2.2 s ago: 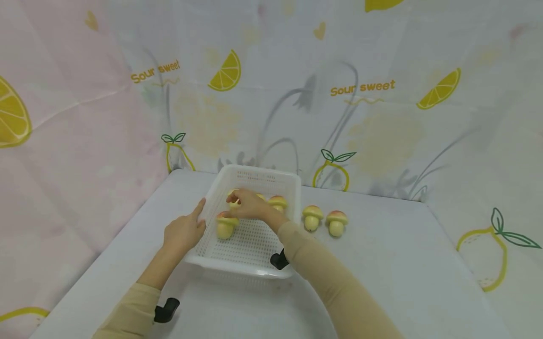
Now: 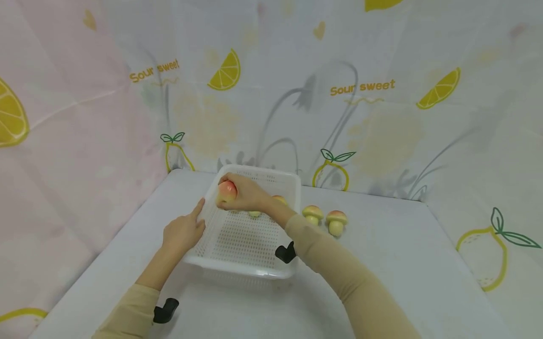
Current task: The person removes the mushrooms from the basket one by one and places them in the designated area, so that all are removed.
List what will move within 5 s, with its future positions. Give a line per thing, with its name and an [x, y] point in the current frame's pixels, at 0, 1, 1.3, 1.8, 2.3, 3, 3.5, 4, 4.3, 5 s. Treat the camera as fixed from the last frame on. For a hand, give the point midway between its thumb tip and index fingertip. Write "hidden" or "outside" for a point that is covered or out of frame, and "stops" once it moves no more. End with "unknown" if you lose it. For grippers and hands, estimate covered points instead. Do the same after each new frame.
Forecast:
yellow toy mushroom with red-tipped cap: [227, 193] [233, 177] [238, 174] [249, 172] [266, 168] [294, 168] [316, 174] [334, 181] [343, 184] [358, 197]
right hand: [214, 196] [220, 178] [224, 175] [236, 173] [253, 168] [281, 168] [303, 174] [321, 181] [330, 184] [347, 198]

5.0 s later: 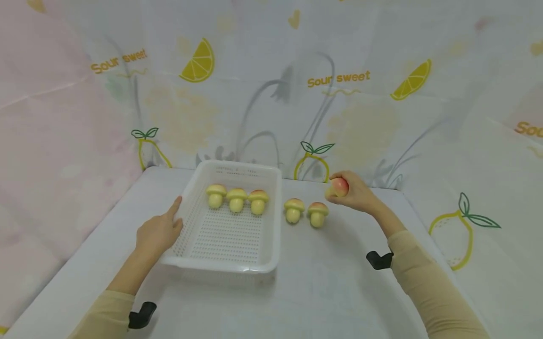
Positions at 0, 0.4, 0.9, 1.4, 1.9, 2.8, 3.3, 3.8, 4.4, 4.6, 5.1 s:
yellow toy mushroom with red-tipped cap: [337, 188] [348, 201] [344, 218] stops
right hand: [327, 189] [338, 202] [335, 215] [332, 218] [332, 214] [335, 210] [322, 188] [311, 179] [277, 165] [266, 162] [247, 162]

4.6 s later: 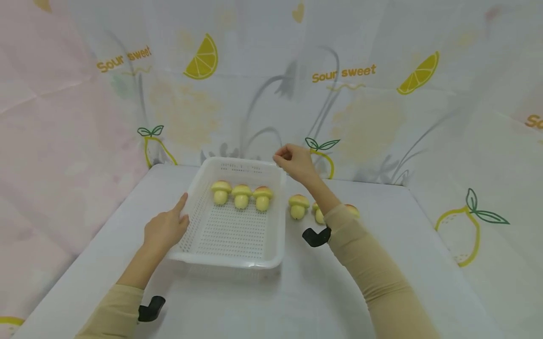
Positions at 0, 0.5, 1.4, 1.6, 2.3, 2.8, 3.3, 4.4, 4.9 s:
yellow toy mushroom with red-tipped cap: [263, 198] [263, 198] [263, 198] [260, 200] [259, 205] [254, 197] [236, 162] [223, 154] [228, 153]
right hand: [271, 158] [251, 158] [254, 184] [253, 187] [251, 198] [248, 186] [228, 158] [209, 151] [215, 149]

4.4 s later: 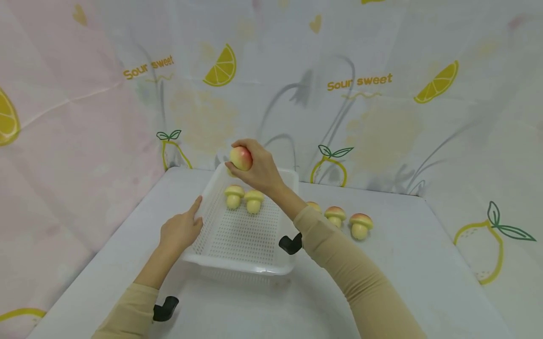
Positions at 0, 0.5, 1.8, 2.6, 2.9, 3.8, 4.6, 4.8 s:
yellow toy mushroom with red-tipped cap: [239, 159] [245, 158] [290, 161] [325, 172] [332, 175] [343, 185] [333, 202] [331, 207]
right hand: [226, 156] [231, 154] [277, 157] [311, 169] [317, 171] [329, 181] [320, 199] [316, 204]

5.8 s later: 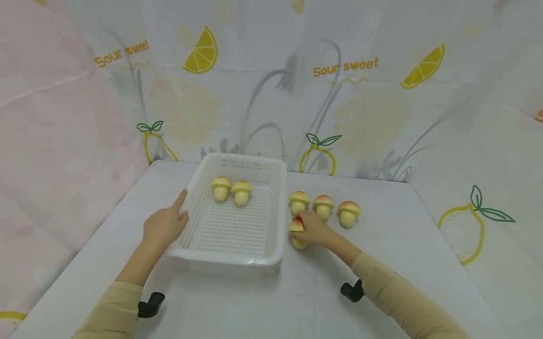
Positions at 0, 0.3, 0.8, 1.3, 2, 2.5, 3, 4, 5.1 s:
right hand: [288, 228] [288, 226] [289, 225] [288, 226] [289, 224] [298, 206] [296, 194] [251, 162] [235, 160]

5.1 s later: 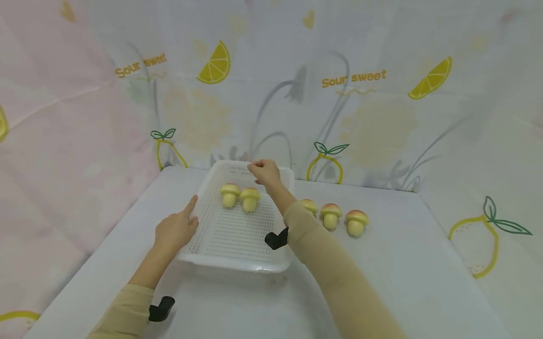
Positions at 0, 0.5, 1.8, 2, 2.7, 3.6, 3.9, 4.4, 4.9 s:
yellow toy mushroom with red-tipped cap: [249, 199] [249, 199] [249, 207] [248, 207] [244, 181] [261, 176] [275, 177] [294, 180] [316, 190]
right hand: [244, 168] [245, 184] [245, 198] [241, 199] [235, 177] [249, 171] [262, 173] [282, 176] [303, 186]

